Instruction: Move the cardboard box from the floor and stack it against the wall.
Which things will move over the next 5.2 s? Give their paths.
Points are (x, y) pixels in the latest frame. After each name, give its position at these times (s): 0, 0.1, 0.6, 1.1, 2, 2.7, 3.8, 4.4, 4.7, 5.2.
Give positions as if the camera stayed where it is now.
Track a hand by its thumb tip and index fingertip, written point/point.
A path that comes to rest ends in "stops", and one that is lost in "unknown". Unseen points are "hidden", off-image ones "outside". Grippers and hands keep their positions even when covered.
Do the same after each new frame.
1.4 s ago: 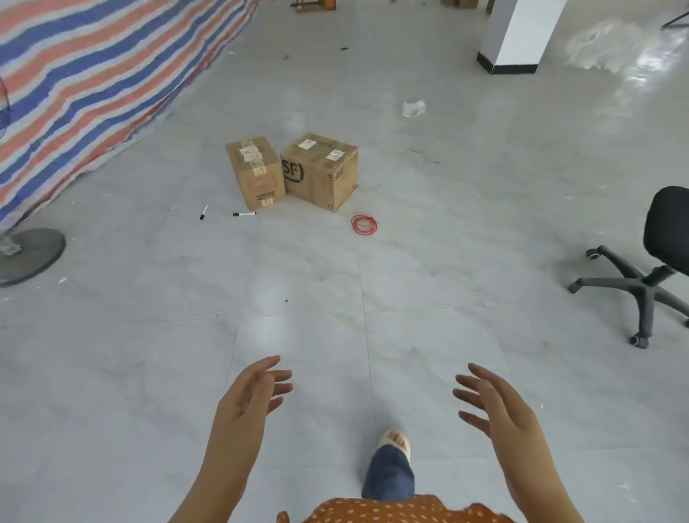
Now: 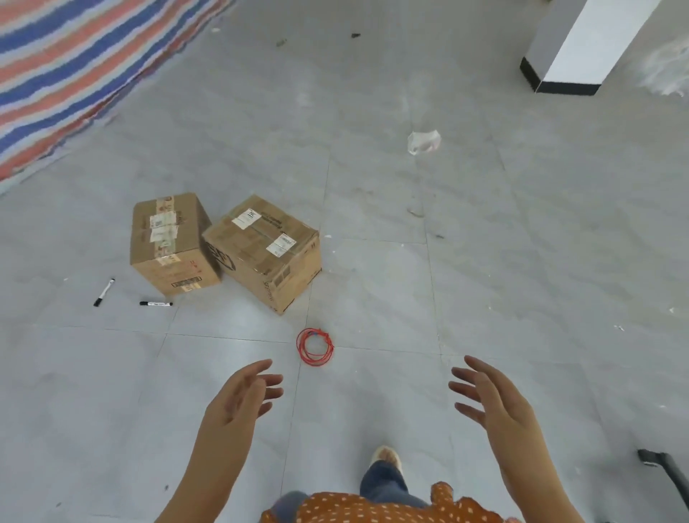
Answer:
large SF cardboard box: (264, 251) (264, 251) (264, 251) (264, 251) (270, 249) (252, 209) (74, 392) outside outside hidden
left hand: (256, 379)/(275, 364) (272, 352)/(287, 339) (236, 252)/(245, 245) (242, 227)/(245, 222) (259, 270)/(255, 275) (224, 208)/(218, 203) (26, 520)/outside outside unknown
right hand: (476, 371)/(460, 359) (469, 325)/(455, 315) (385, 202)/(373, 200) (333, 180)/(327, 184) (301, 226)/(301, 229) (288, 164)/(279, 163) (107, 254)/(66, 238) outside outside unknown

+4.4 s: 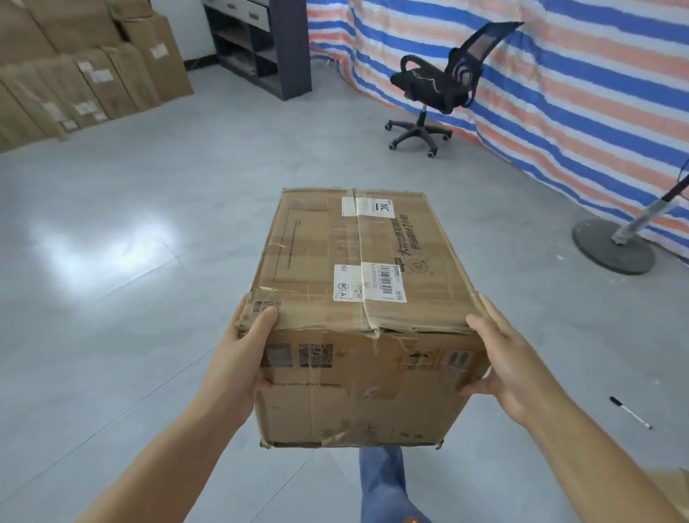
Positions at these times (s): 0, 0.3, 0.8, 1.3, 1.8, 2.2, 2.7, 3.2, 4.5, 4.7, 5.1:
large SF cardboard box: (362, 313) (351, 246) (268, 170) (233, 110) (251, 65) (241, 47) (216, 12) outside outside outside outside
left hand: (273, 305)/(272, 297) (285, 227)/(282, 223) (209, 153)/(207, 146) (181, 86)/(177, 71) (213, 49)/(210, 45) (207, 31)/(205, 27) outside outside outside outside outside
right hand: (469, 314)/(474, 283) (430, 222)/(428, 203) (322, 140)/(316, 130) (277, 88)/(276, 81) (285, 45)/(279, 31) (270, 28)/(264, 18) outside outside outside outside outside

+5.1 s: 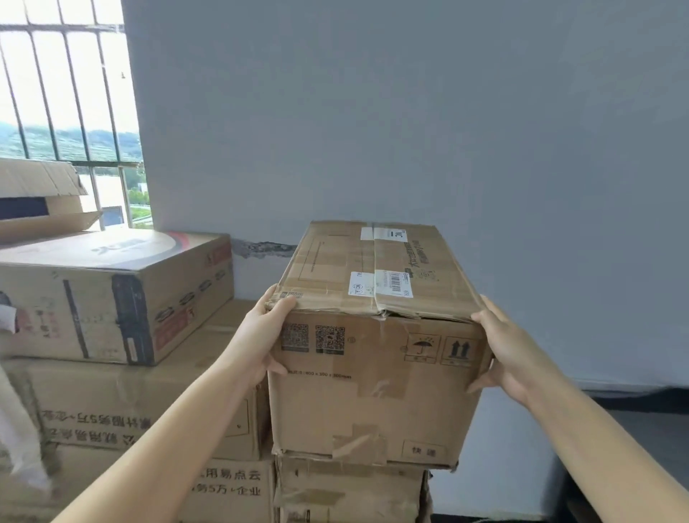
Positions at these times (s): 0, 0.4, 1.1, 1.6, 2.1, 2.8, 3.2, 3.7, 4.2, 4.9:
large SF cardboard box: (376, 340) (351, 337) (358, 346) (358, 346) (358, 346) hidden hidden hidden hidden hidden
left hand: (292, 298)/(281, 283) (292, 293)/(288, 284) (280, 342)/(274, 323) outside outside outside unknown
right hand: (475, 315)/(472, 293) (431, 312)/(417, 296) (463, 353)/(466, 336) outside unknown

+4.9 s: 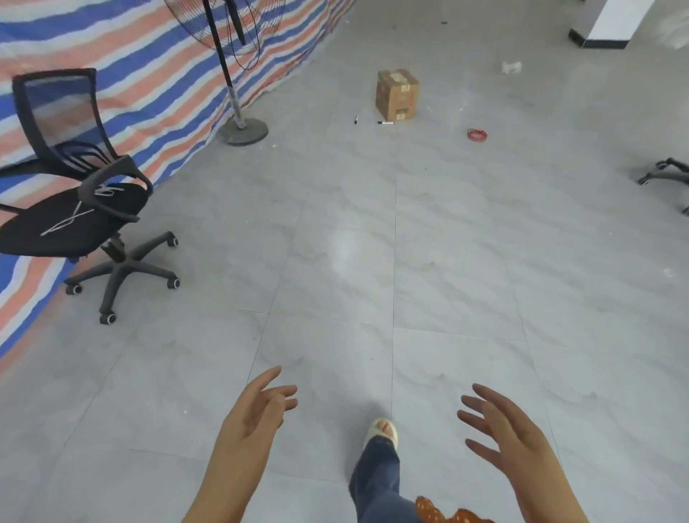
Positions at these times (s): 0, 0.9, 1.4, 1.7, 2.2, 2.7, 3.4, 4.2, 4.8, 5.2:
small cardboard box with yellow tape and red print: (397, 95) (397, 95) (397, 95) (397, 95) (397, 95) (397, 95) (397, 95) (397, 95) (398, 94) (406, 66)
left hand: (278, 397)/(288, 370) (297, 114)/(302, 109) (358, 69)/(362, 63) (390, 49)/(391, 52) (395, 23)/(399, 22) (394, 23)/(398, 20) (401, 3)/(402, 1) (393, 55)/(393, 56) (391, 85)/(390, 88) (395, 52)/(394, 56)
right hand: (483, 405)/(469, 389) (400, 124)/(395, 119) (441, 79)/(439, 74) (454, 62)/(454, 56) (453, 32)/(451, 28) (449, 24)/(447, 22) (447, 7)/(445, 6) (421, 59)/(419, 62) (415, 83)/(414, 87) (421, 51)/(420, 55)

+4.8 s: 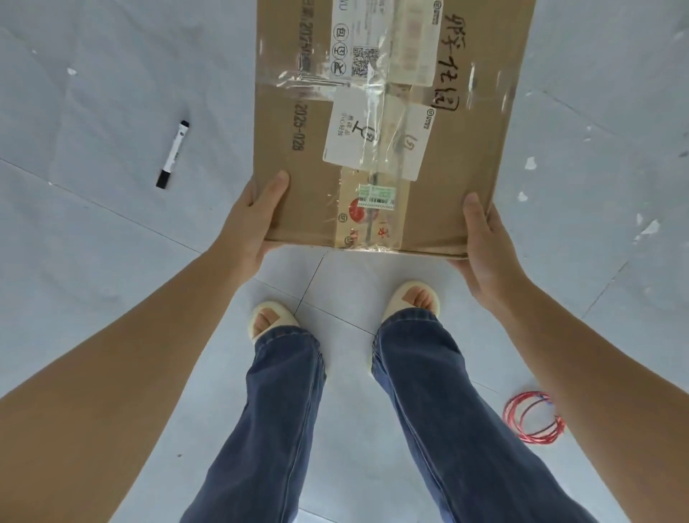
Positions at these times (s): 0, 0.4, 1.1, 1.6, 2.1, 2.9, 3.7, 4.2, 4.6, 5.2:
small cardboard box with yellow tape and red print: (382, 124) (458, 69) hidden hidden hidden outside outside outside outside outside
left hand: (286, 175)/(290, 168) (216, 25)/(255, 10) unknown
right hand: (467, 194)/(461, 187) outside/(680, 148) unknown

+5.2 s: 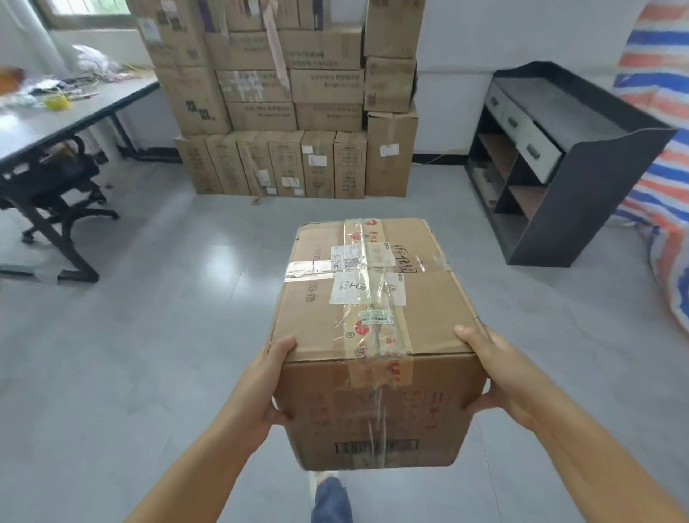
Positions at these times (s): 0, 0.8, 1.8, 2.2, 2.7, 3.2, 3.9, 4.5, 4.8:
small cardboard box with yellow tape and red print: (375, 343) (340, 164) (315, 47) outside outside outside outside stops
left hand: (288, 338)/(297, 336) (296, 158)/(299, 163) (286, 42)/(289, 44) outside outside outside outside outside outside
right hand: (460, 324)/(451, 318) (381, 153)/(379, 157) (341, 39)/(341, 41) outside outside outside outside outside outside

